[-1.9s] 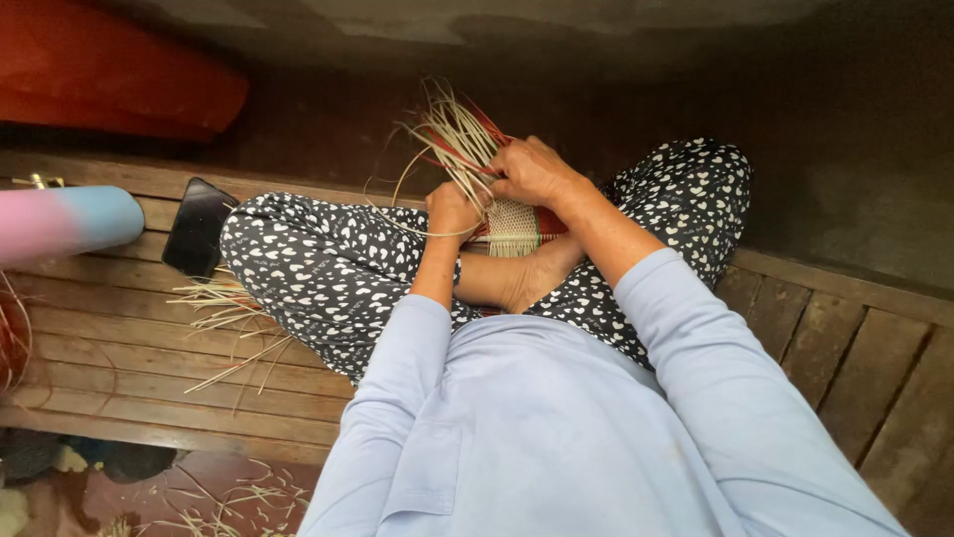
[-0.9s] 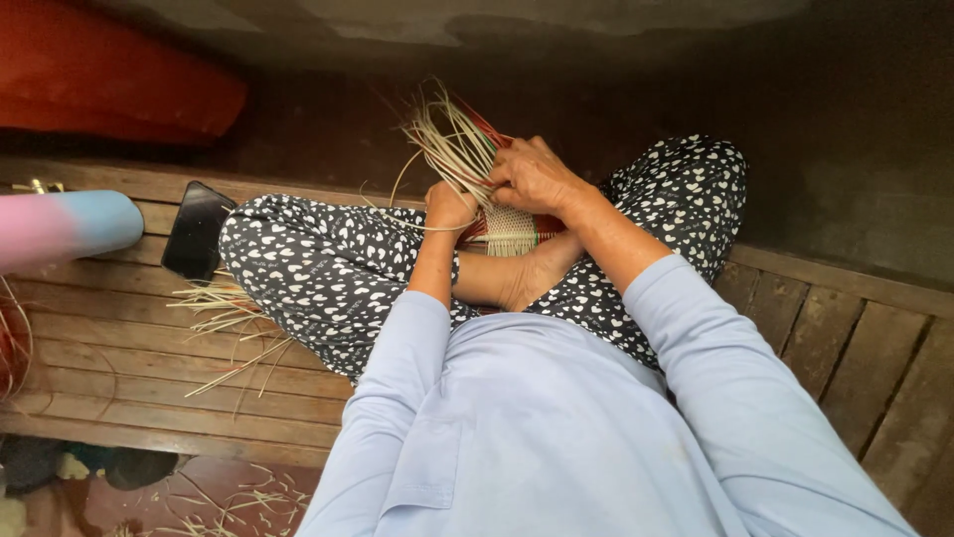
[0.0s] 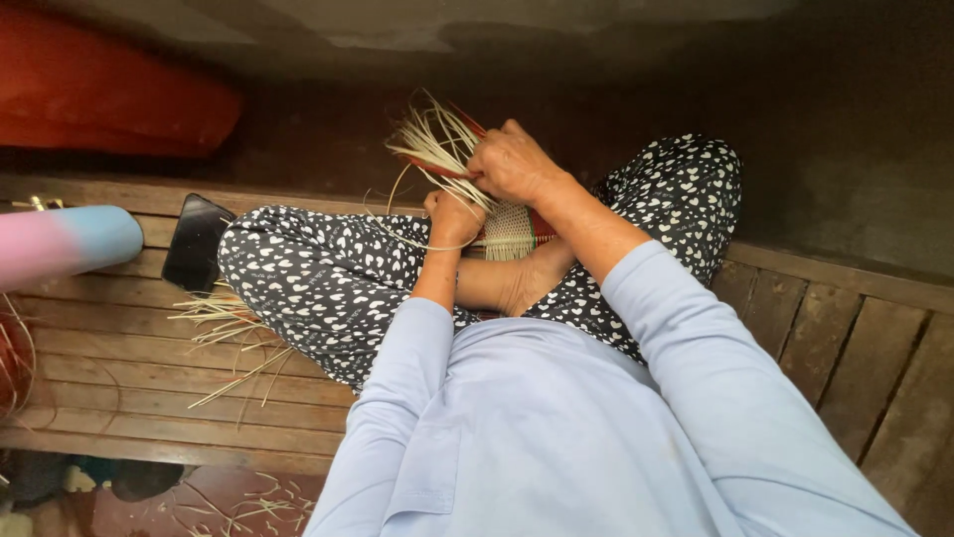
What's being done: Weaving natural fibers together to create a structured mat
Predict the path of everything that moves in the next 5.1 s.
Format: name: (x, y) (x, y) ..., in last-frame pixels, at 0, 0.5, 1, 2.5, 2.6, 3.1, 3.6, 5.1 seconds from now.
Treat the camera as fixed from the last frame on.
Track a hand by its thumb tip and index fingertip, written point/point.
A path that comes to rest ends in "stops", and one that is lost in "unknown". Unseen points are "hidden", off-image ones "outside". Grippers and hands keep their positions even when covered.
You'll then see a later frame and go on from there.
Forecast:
left hand: (483, 197)/(477, 202) (475, 192)/(472, 193) (474, 189)/(474, 190) (489, 194)/(483, 198) (485, 186)/(488, 188) (491, 192)/(481, 198) (494, 197)/(486, 204) (492, 186)/(487, 185)
right hand: (473, 185)/(478, 182) (491, 192)/(502, 186) (491, 185)/(502, 184) (479, 173)/(484, 166) (486, 187)/(490, 178) (473, 176)/(480, 172) (484, 169)/(490, 165) (470, 172)/(477, 168)

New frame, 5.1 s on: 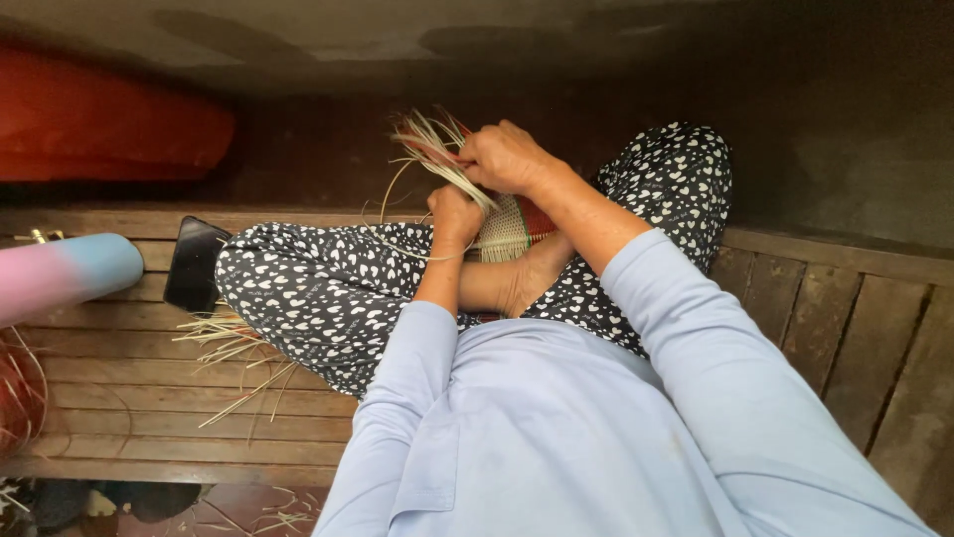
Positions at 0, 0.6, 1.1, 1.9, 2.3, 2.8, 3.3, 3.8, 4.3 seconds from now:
right hand: (459, 178)/(465, 173) (493, 184)/(495, 178) (492, 188)/(496, 181) (496, 189)/(499, 182) (485, 167)/(491, 163) (477, 172)/(480, 168) (498, 191)/(503, 184) (498, 188)/(488, 178) (487, 180)/(490, 172)

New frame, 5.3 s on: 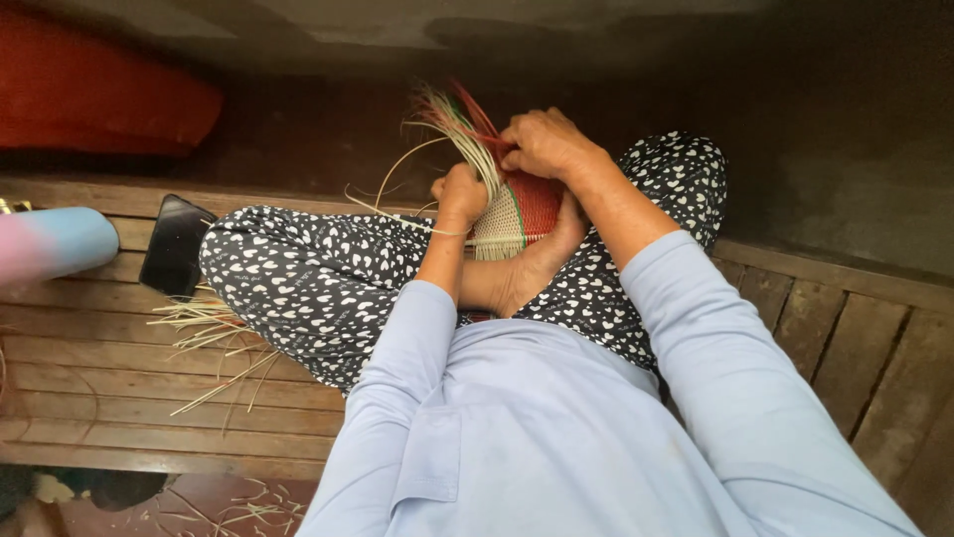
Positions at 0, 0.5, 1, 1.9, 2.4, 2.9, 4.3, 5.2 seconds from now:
left hand: (496, 177)/(486, 185) (482, 172)/(482, 176) (494, 163)/(485, 171) (501, 166)/(491, 175) (498, 169)/(491, 179) (504, 171)/(492, 175) (508, 164)/(502, 167) (507, 152)/(496, 173)

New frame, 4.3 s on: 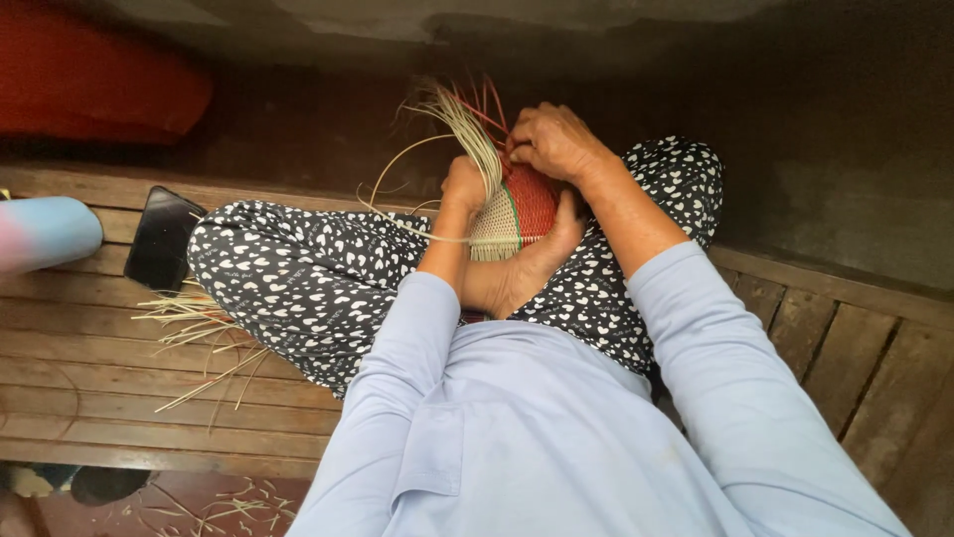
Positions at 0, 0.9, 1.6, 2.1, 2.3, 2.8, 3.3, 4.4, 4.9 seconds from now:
red and cream woven fiber mat with loose strands: (502, 206) (505, 205) (507, 205) (506, 209) (500, 209) (490, 215) (490, 190) (498, 207) (505, 197)
left hand: (506, 165)/(500, 167) (505, 152)/(493, 172) (490, 160)/(489, 166) (494, 157)/(491, 159) (494, 145)/(488, 154) (437, 99)/(427, 111) (475, 106)/(462, 77) (179, 31)/(189, 43) (542, 191)/(529, 156)
right hand: (508, 155)/(515, 152) (514, 169)/(507, 164) (502, 149)/(495, 145) (509, 173)/(507, 170) (494, 144)/(497, 139) (442, 139)/(440, 127) (450, 263)/(430, 239) (716, 412)/(695, 427) (524, 136)/(520, 142)

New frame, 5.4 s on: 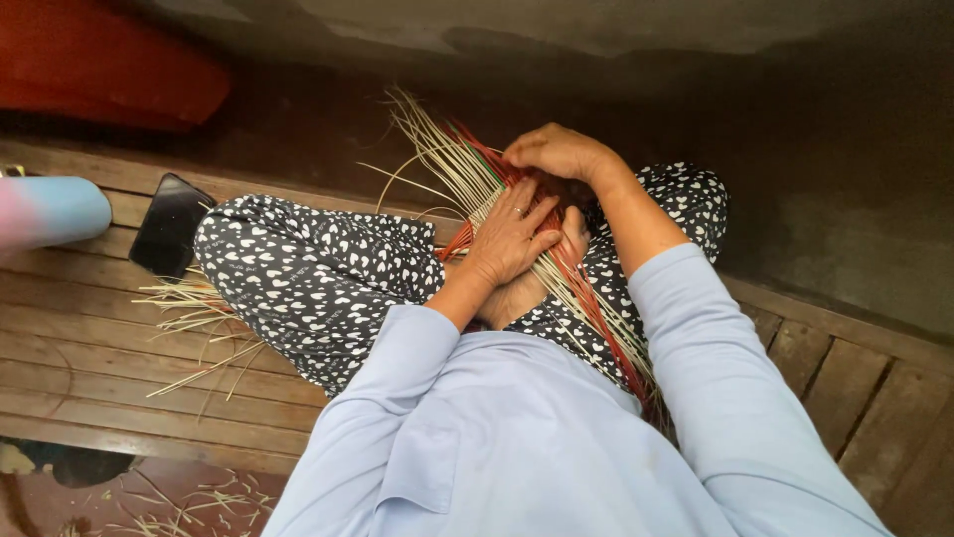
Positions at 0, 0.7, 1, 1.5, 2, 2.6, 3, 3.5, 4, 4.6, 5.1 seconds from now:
left hand: (561, 233)/(557, 196) (431, 126)/(438, 112) (499, 129)/(502, 117) (517, 144)/(510, 155) (504, 138)/(483, 139) (513, 146)/(499, 160) (546, 103)/(547, 117) (504, 130)/(485, 133) (558, 109)/(566, 94) (506, 128)/(483, 140) (544, 129)/(542, 130)
right hand: (504, 155)/(497, 160) (516, 164)/(506, 163) (506, 147)/(505, 144) (520, 147)/(518, 151) (508, 151)/(507, 156) (514, 164)/(509, 157) (511, 150)/(516, 147) (516, 160)/(507, 159) (510, 138)/(504, 132) (514, 158)/(507, 157) (513, 147)/(508, 145)

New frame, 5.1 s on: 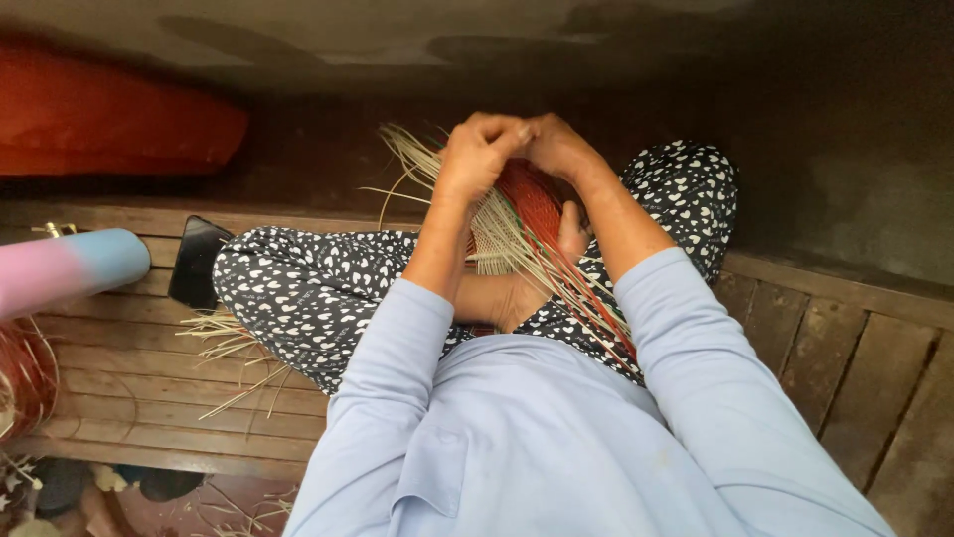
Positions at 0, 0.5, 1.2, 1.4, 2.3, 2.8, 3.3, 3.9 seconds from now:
left hand: (523, 132)/(524, 132) (512, 122)/(496, 161) (503, 157)/(502, 167) (365, 129)/(364, 134) (470, 229)/(469, 230) (467, 232)/(469, 233) (457, 230)/(467, 230) (255, 227)/(255, 226)
right hand: (504, 151)/(499, 150) (511, 147)/(511, 155) (505, 160)/(503, 169) (508, 163)/(501, 164) (495, 188)/(486, 160) (503, 178)/(491, 149) (496, 163)/(491, 155) (500, 165)/(506, 164)

